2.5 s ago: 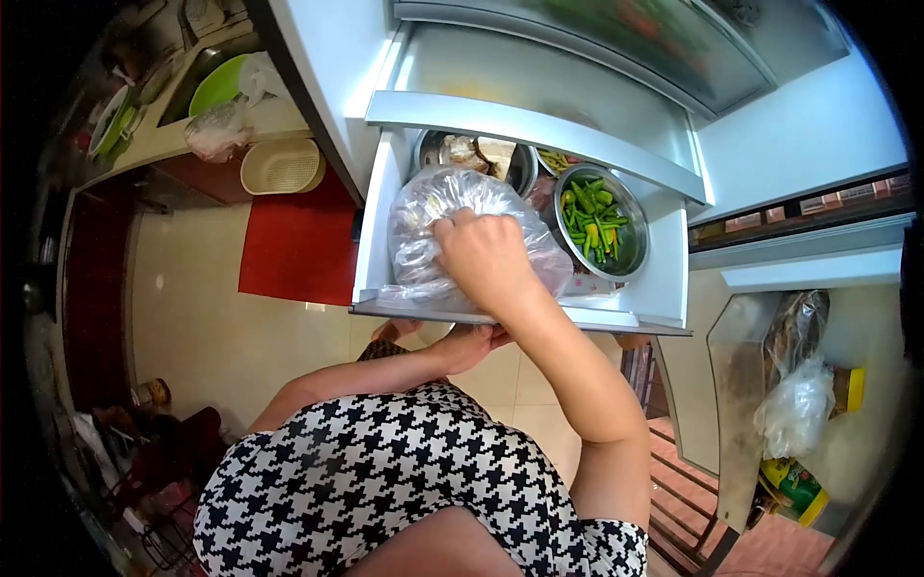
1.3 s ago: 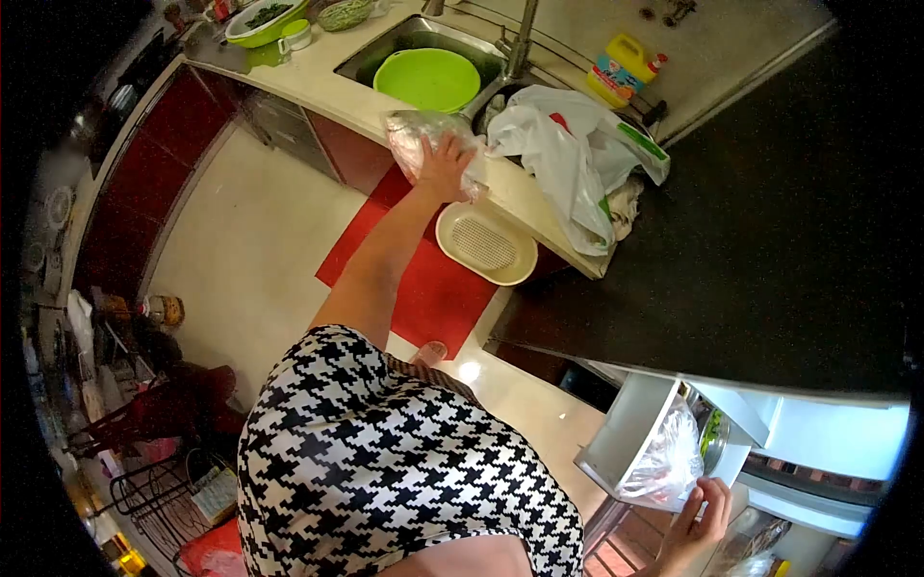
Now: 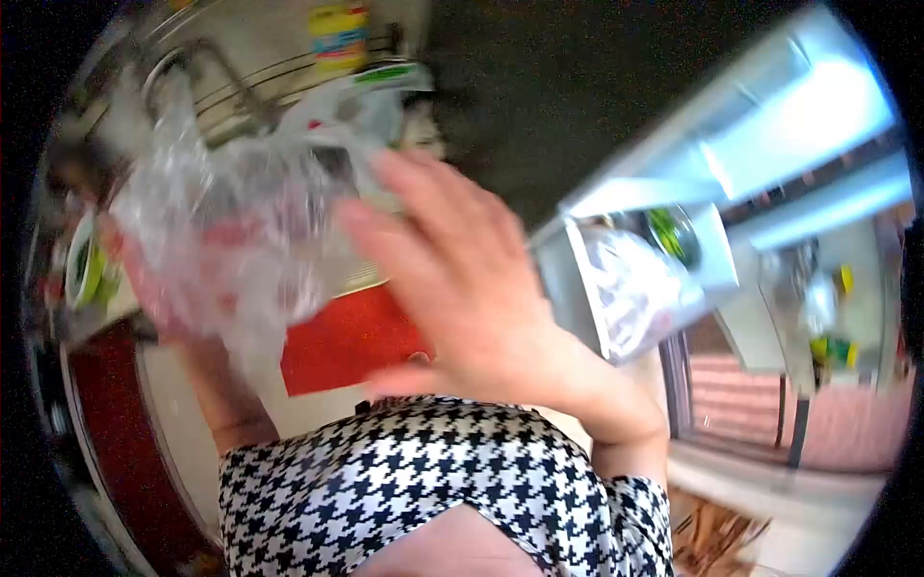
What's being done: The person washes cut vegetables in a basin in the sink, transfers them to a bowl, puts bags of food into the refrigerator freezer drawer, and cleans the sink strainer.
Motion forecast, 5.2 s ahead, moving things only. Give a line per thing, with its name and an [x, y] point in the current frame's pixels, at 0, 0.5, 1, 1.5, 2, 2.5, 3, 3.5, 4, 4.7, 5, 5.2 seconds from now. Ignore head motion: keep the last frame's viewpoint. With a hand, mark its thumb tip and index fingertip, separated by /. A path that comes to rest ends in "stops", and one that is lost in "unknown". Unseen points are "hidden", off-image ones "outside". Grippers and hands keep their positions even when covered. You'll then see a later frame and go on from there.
clear bag of red meat: [224, 245] [583, 271] [683, 245] [614, 201] [632, 101] [632, 101] [632, 101] [632, 101] [632, 101] [632, 101] hidden hidden
white refrigerator drawer: [645, 281] [645, 281] [645, 281] [645, 281] [760, 224] [753, 222] [690, 178] [709, 176] stops
refrigerator door: [801, 296] [801, 296] [801, 296] [801, 296] [801, 296] [801, 296] [801, 296] [801, 296] [851, 247] [824, 219] [801, 183] [799, 171]
left hand: [133, 254]/[142, 240] [402, 169]/[453, 157] [601, 200]/[626, 199] [655, 263]/[626, 215] [656, 342]/[654, 256] [626, 302]/[645, 210] [605, 221]/[581, 136] [419, 273]/[428, 251] [656, 202]/[660, 185] [417, 313]/[411, 302] [393, 387]/[383, 381] [406, 393]/[393, 389]
right hand: [393, 376]/[355, 211] [682, 314]/[719, 216] [661, 207]/[645, 203] [627, 160]/[620, 157] [717, 262]/[714, 226] [687, 267]/[711, 202] [637, 173]/[670, 117] [750, 361]/[745, 358] [741, 363]/[735, 364] [690, 312]/[685, 316] [683, 309]/[680, 314] [684, 317]/[681, 323]

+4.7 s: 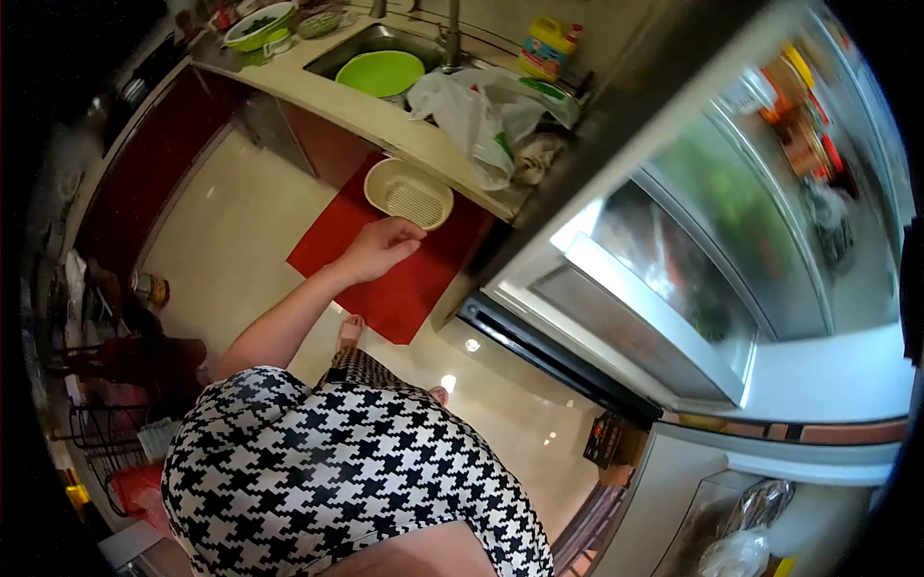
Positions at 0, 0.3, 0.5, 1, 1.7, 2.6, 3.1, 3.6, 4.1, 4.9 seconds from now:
refrigerator door: [744, 512] [760, 474] [771, 469] [793, 334] [793, 334] hidden hidden hidden hidden hidden
white shopping bag with green handles: [484, 115] [484, 115] [484, 115] [587, 153] [651, 137] [646, 173] [564, 205] [482, 182] [233, 305] [373, 210]
clear bag of vegetable scraps: hidden hidden hidden [554, 118] [554, 118] [554, 118] [554, 118] [554, 118] [554, 118] [663, 120]
left hand: [414, 244]/[419, 238] [356, 271]/[356, 263] [357, 282]/[355, 274] [397, 280]/[391, 270] [385, 249]/[378, 241] [603, 197]/[596, 158] [516, 161]/[513, 140] [461, 103]/[438, 63] [89, 282]/[98, 269] [292, 9]/[318, 10]
right hand: [586, 480]/[579, 479] [584, 473]/[578, 474] [578, 478]/[572, 480] [584, 251]/[609, 230] [729, 204]/[741, 196] [613, 245]/[589, 226] [599, 248]/[595, 234] [590, 207]/[583, 163] [544, 221]/[561, 183] [651, 147]/[650, 140]

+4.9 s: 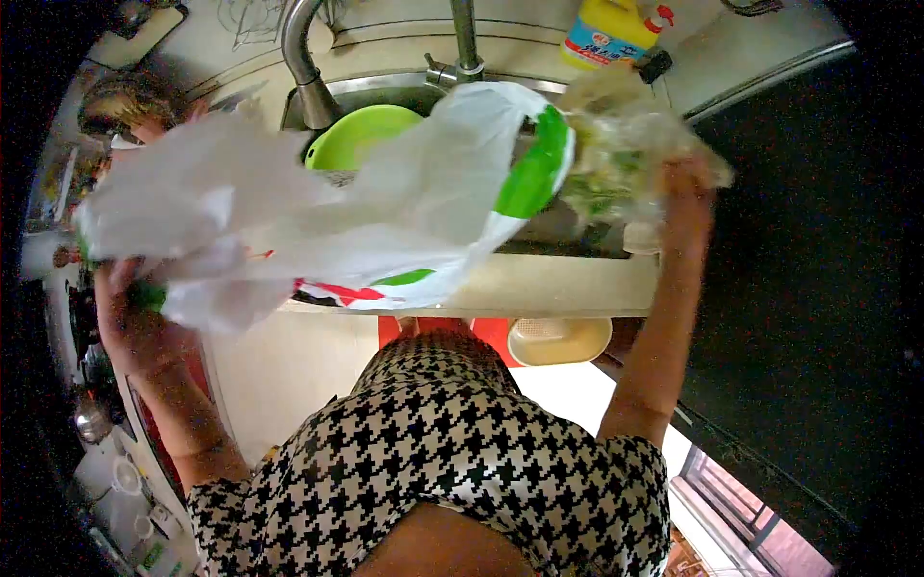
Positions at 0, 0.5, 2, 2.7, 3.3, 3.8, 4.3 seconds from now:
white shopping bag with green handles: [339, 209] [495, 117] [494, 149] [492, 169] [501, 168] [502, 164] [358, 171]
clear bag of vegetable scraps: [628, 156] [824, 81] [512, 196] stops
left hand: [111, 281]/[127, 238] [392, 76]/[468, 121] [344, 137]/[380, 111] [466, 81]/[421, 39] [425, 229]/[455, 156] [436, 185]/[444, 143] [289, 218]/[292, 207]

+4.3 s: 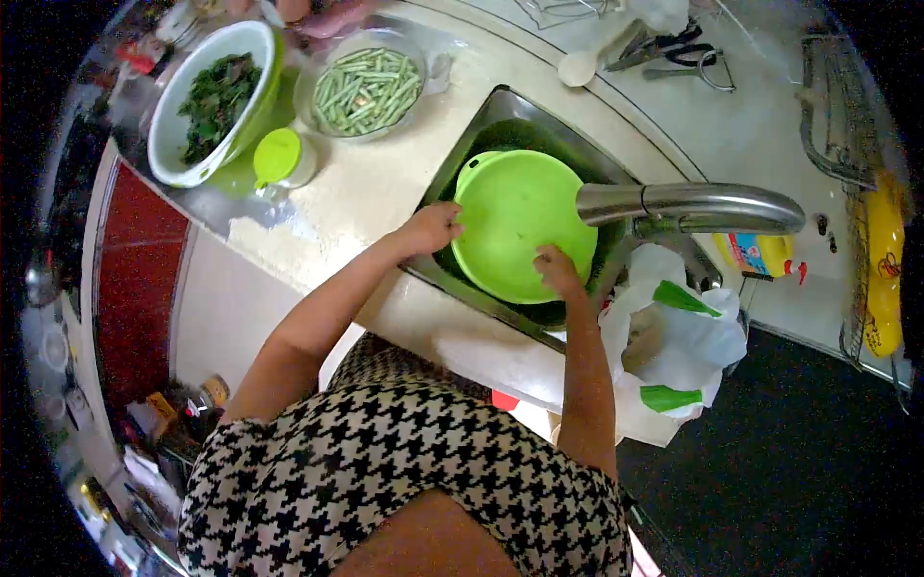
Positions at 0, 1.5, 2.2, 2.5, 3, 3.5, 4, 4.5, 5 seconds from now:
green plastic basin: [524, 226] [534, 212] [520, 218] [518, 220] [508, 212] [497, 203] [524, 244] [499, 244] [473, 222]
left hand: [463, 229]/[461, 212] [484, 274]/[485, 270] [472, 278]/[468, 270] [473, 276]/[476, 255] [447, 232]/[444, 229] [435, 190]/[425, 181] [517, 240]/[510, 222] [471, 235]/[466, 228] [380, 224]/[382, 201]
right hand: [537, 261]/[538, 254] [488, 162]/[488, 165] [467, 188]/[470, 183] [371, 102]/[365, 79] [554, 234]/[576, 221] [562, 219]/[578, 220] [492, 243]/[513, 248] [490, 250]/[512, 251] [586, 235]/[584, 237]

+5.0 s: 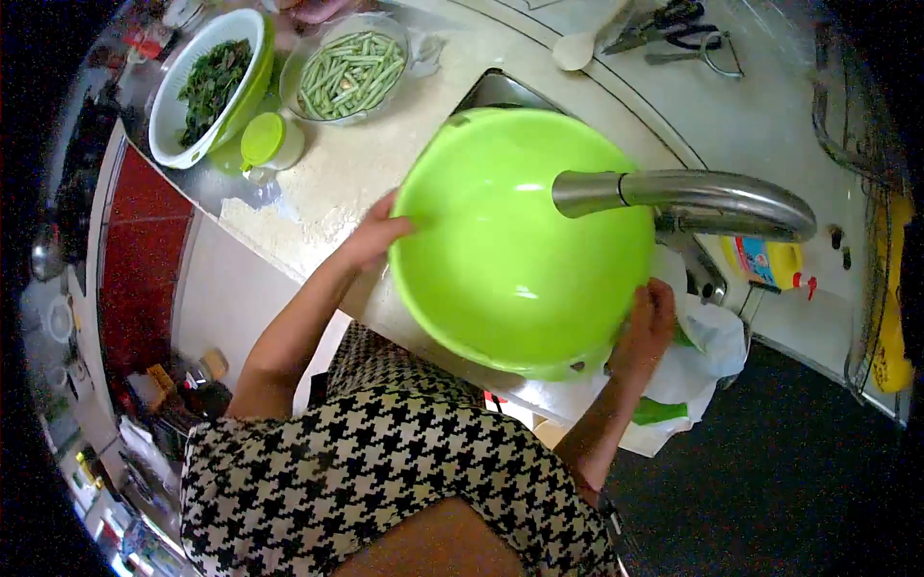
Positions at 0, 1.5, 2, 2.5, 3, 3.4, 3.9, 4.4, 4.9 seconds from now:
green plastic basin: [523, 241] [336, 241] stops
left hand: [418, 222]/[426, 195] [257, 330]/[261, 318] [209, 330]/[222, 322] [396, 338]/[367, 316] [431, 353]/[430, 349] [484, 340]/[483, 329] [484, 328]/[479, 324] [501, 324]/[499, 321] [478, 318]/[474, 315]
right hand: [645, 290]/[641, 290] [513, 175]/[521, 155] [473, 248]/[480, 253] [666, 380]/[668, 369] [678, 384]/[680, 373] [531, 232]/[540, 225] [546, 207]/[550, 202] [510, 205]/[504, 199] [499, 295]/[501, 296]

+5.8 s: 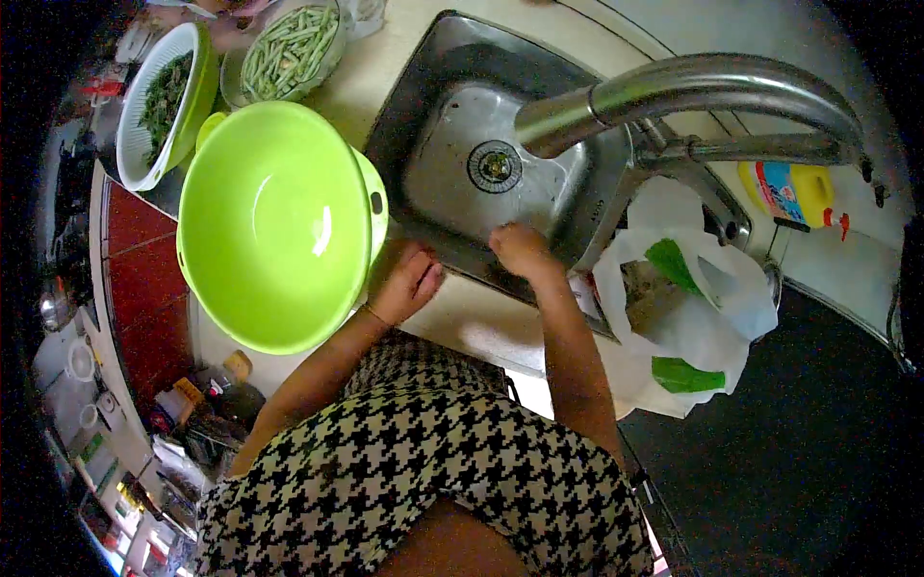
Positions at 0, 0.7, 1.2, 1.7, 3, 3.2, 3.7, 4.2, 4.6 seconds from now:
left hand: [438, 267]/[431, 267] [458, 263]/[448, 263] [459, 269]/[449, 272] [466, 278]/[457, 278] [454, 268]/[446, 265] stops
right hand: [497, 243]/[500, 241] [510, 178]/[524, 167] [493, 135]/[497, 123] [516, 138]/[512, 130] [531, 174]/[537, 163] [513, 188]/[518, 176] [496, 177]/[496, 165] [512, 173]/[514, 164] [496, 173]/[504, 158]

